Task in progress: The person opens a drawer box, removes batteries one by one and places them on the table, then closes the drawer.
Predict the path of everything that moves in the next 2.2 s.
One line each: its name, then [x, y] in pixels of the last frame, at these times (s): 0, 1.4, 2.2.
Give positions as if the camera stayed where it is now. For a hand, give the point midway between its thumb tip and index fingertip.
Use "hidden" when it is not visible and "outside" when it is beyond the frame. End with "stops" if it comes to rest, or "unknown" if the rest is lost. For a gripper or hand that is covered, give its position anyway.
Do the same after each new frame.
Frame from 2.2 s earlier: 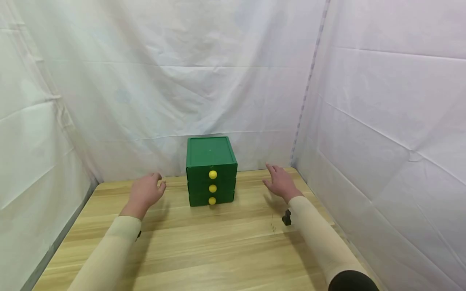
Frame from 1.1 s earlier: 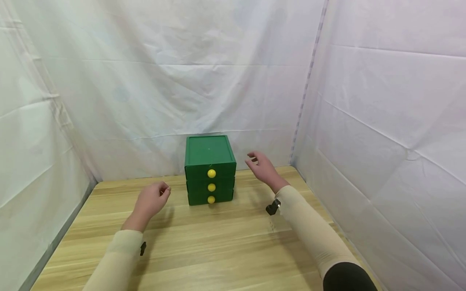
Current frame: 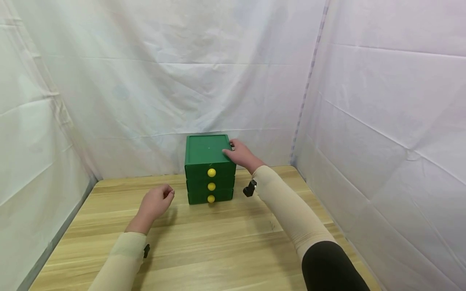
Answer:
left hand: [172, 195] [201, 183] [211, 179]

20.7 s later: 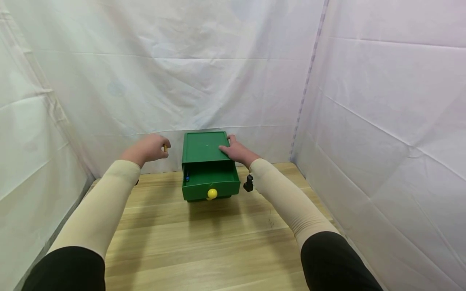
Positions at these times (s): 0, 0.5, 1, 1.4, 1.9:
yellow battery: [165, 149] [168, 157] [170, 167] [171, 171] hidden
left hand: [167, 152] [170, 161] [173, 171] [174, 174] [174, 180]

